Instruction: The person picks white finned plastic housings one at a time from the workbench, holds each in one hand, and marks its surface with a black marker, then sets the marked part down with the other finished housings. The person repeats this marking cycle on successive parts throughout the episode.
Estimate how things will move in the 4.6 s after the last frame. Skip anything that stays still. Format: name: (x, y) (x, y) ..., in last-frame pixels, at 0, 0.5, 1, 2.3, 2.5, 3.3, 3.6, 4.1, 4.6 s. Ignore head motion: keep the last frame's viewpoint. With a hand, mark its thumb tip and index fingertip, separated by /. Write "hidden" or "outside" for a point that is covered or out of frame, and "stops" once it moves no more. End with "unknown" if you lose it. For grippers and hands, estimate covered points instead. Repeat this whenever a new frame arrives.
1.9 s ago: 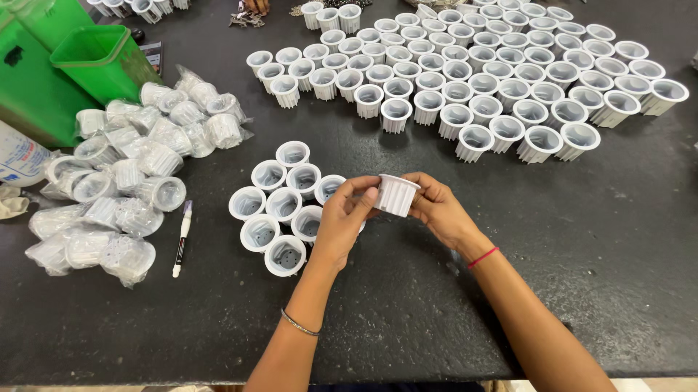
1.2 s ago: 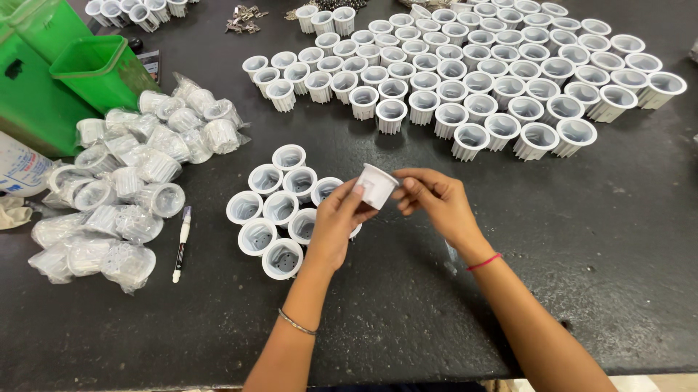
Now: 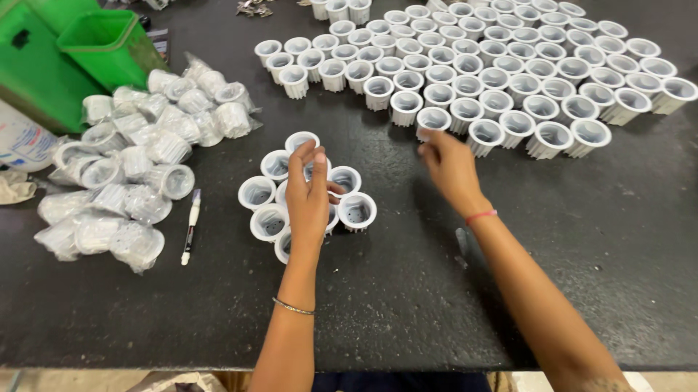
white finned plastic housing: (357, 211) (379, 201) (403, 182) (399, 183) (412, 183) (529, 155) stops
white finned plastic housing: (345, 181) (345, 181) (345, 181) (345, 181) (345, 181) (345, 181) (345, 181) (401, 172) (408, 180)
left hand: (319, 158)/(315, 145) (320, 159)/(326, 149) (383, 180)/(388, 172) (379, 182)/(409, 192) (385, 182)/(415, 202) (320, 156)/(339, 153) (316, 157)/(334, 155) (364, 171)/(370, 165) (394, 190)/(393, 177)
right hand: (423, 148)/(421, 133) (398, 204)/(394, 197) (426, 180)/(417, 175) (425, 184)/(418, 178) (435, 181)/(427, 179) (445, 181)/(439, 159) (367, 212)/(354, 189) (422, 173)/(411, 169) (418, 177)/(407, 167)

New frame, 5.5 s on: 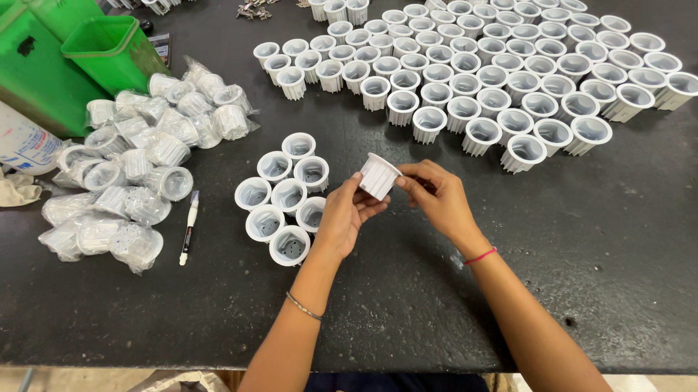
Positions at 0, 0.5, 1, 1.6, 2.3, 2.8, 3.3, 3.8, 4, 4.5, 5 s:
white finned plastic housing: (378, 176) (418, 180) (449, 146) stops
white finned plastic housing: (311, 173) (311, 173) (311, 173) (360, 187) (391, 184) (389, 181) (381, 179) (390, 184) (471, 161) (630, 128) (619, 120)
left hand: (355, 176)/(376, 180) (375, 182)/(367, 167) (302, 164)/(296, 155) (352, 204)/(358, 195) (370, 188)/(372, 174) (394, 207)/(374, 169) (358, 177)/(380, 182) (363, 178)/(391, 200) (366, 174)/(376, 173) (338, 167)/(343, 161) (286, 162)/(291, 155)
right hand: (400, 181)/(395, 174) (433, 179)/(434, 175) (445, 168)/(446, 147) (396, 205)/(385, 181) (410, 181)/(399, 178) (411, 179)/(404, 173) (405, 186)/(400, 175) (411, 188)/(406, 183) (497, 163)/(497, 156) (620, 137)/(629, 113) (359, 224)/(344, 207)

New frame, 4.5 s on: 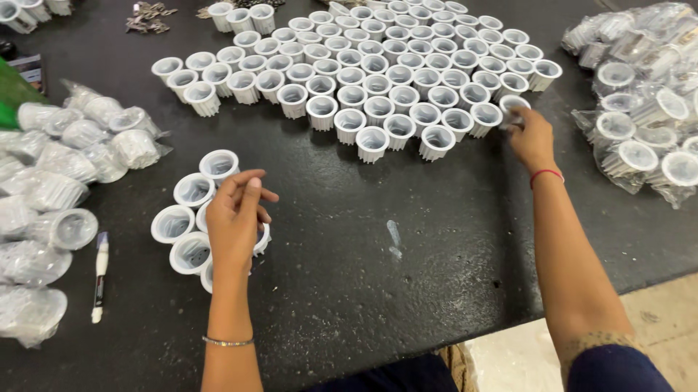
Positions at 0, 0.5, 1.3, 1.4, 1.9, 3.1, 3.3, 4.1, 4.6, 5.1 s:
white finned plastic housing: (261, 235) (261, 235) (335, 195) (336, 198) (326, 196) (387, 151) (494, 115) (518, 125) (513, 127) (513, 127)
white finned plastic housing: (216, 218) (216, 218) (216, 218) (216, 218) (216, 218) (232, 209) (235, 208) (333, 209) (330, 211) (326, 204)
left hand: (256, 181)/(262, 175) (198, 185)/(204, 177) (296, 195)/(298, 188) (304, 194)/(306, 189) (327, 205)/(312, 187) (265, 202)/(242, 184) (259, 216)/(234, 200) (326, 229)/(325, 217) (342, 235)/(307, 178) (330, 215)/(319, 193)
right hand: (504, 118)/(507, 97) (290, 235)/(271, 221) (351, 191)/(340, 189) (352, 193)/(341, 192) (352, 192)/(342, 184) (408, 153)/(408, 147) (508, 119)/(509, 117) (525, 138)/(539, 109) (526, 136)/(545, 112) (359, 197)/(343, 181)

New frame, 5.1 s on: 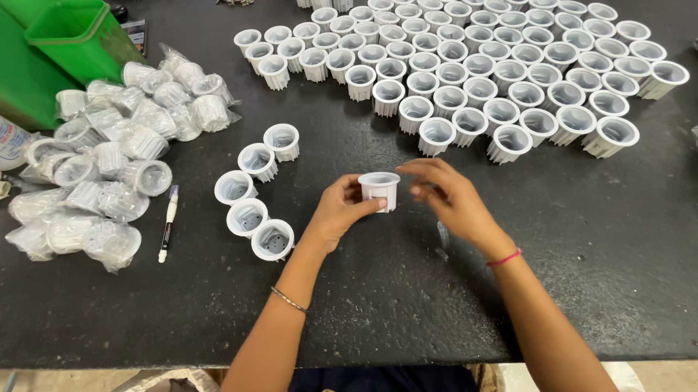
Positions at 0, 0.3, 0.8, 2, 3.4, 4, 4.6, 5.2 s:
white finned plastic housing: (612, 136) (612, 136) (612, 136) (612, 136) (612, 136) (612, 136) (612, 136) (649, 122)
white finned plastic housing: (378, 192) (390, 197) (392, 198) (390, 192) (408, 198) (604, 133) (602, 146) (628, 143)
white finned plastic housing: (257, 161) (257, 161) (257, 161) (257, 161) (257, 161) (257, 160) (365, 196) (375, 198)
left hand: (381, 204)/(373, 180) (370, 194)/(385, 184) (369, 193)/(385, 185) (367, 186)/(391, 195) (270, 159)/(271, 149) (271, 181)/(257, 170) (368, 218)/(358, 204) (378, 220)/(368, 207)
right hand: (415, 190)/(401, 171) (411, 193)/(401, 181) (412, 191)/(403, 185) (411, 190)/(401, 186) (417, 188)/(413, 187) (620, 126)/(622, 132) (594, 153)/(599, 145) (599, 144)/(657, 118)

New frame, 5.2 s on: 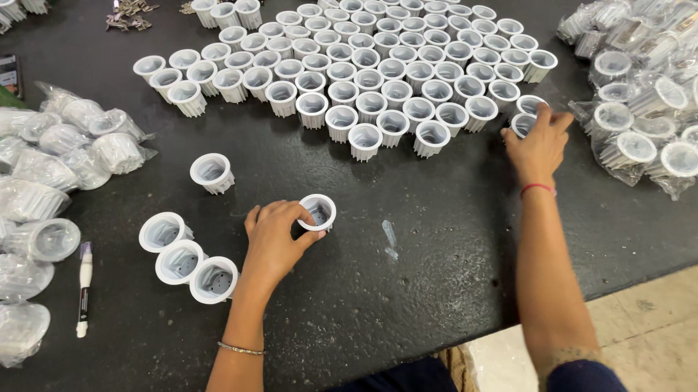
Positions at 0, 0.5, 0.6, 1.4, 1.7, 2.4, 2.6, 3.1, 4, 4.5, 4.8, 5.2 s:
white finned plastic housing: (531, 107) (535, 75) (534, 75) (538, 80) stops
white finned plastic housing: (522, 125) (526, 92) (525, 92) (528, 98) stops
white finned plastic housing: (316, 213) (316, 209) (315, 209) (303, 206) (326, 215) (345, 217) (340, 214) (335, 211) (331, 207) (405, 142) (514, 120) (516, 119)
white finned plastic housing: (212, 173) (212, 173) (212, 173) (212, 173) (212, 173) (212, 173) (212, 173) (212, 173) (212, 173) (212, 173) (210, 176) (298, 186)
left hand: (321, 237)/(308, 225) (320, 233)/(307, 221) (320, 232)/(307, 221) (313, 222)/(292, 188) (325, 218)/(317, 195) (331, 212)/(330, 203) (321, 209)/(325, 201) (317, 205)/(325, 200) (312, 207)/(336, 205) (262, 195)/(236, 176) (254, 195)/(239, 181) (315, 213)/(311, 206)
right hand: (502, 129)/(540, 101) (497, 96)/(538, 51) (497, 97)/(537, 55) (358, 188)/(342, 163) (348, 205)/(335, 196) (358, 206)/(341, 200) (355, 202)/(341, 198) (352, 202)/(345, 198) (354, 201)/(344, 200) (423, 134)/(421, 136) (522, 109)/(521, 108) (521, 123)/(521, 108)

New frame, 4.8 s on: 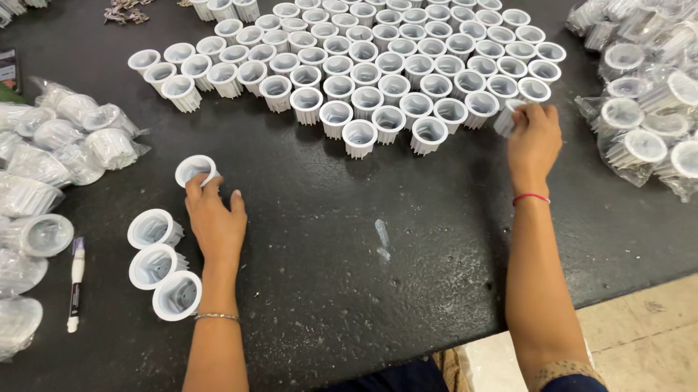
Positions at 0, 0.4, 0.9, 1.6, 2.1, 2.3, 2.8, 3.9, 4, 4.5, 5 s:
white finned plastic housing: (197, 173) (285, 184) (306, 201) (323, 213) (324, 204) (321, 205) (331, 212) (322, 201) (322, 201) (323, 202) (317, 198)
left hand: (239, 194)/(224, 180) (299, 213)/(295, 206) (262, 197)/(258, 190) (320, 227)/(310, 198) (297, 212)/(319, 204) (290, 210)/(320, 207) (302, 208)/(324, 209) (296, 202)/(313, 197) (297, 201)/(312, 196) (294, 202)/(316, 206) (247, 201)/(246, 189)
right hand: (518, 107)/(518, 105) (518, 121)/(517, 105) (335, 209)/(312, 197) (335, 203)/(327, 202) (343, 196)/(333, 195) (341, 199)/(333, 198) (341, 199)/(336, 198) (341, 198)/(330, 196) (341, 199)/(329, 195) (341, 199)/(331, 197) (336, 206)/(320, 200)

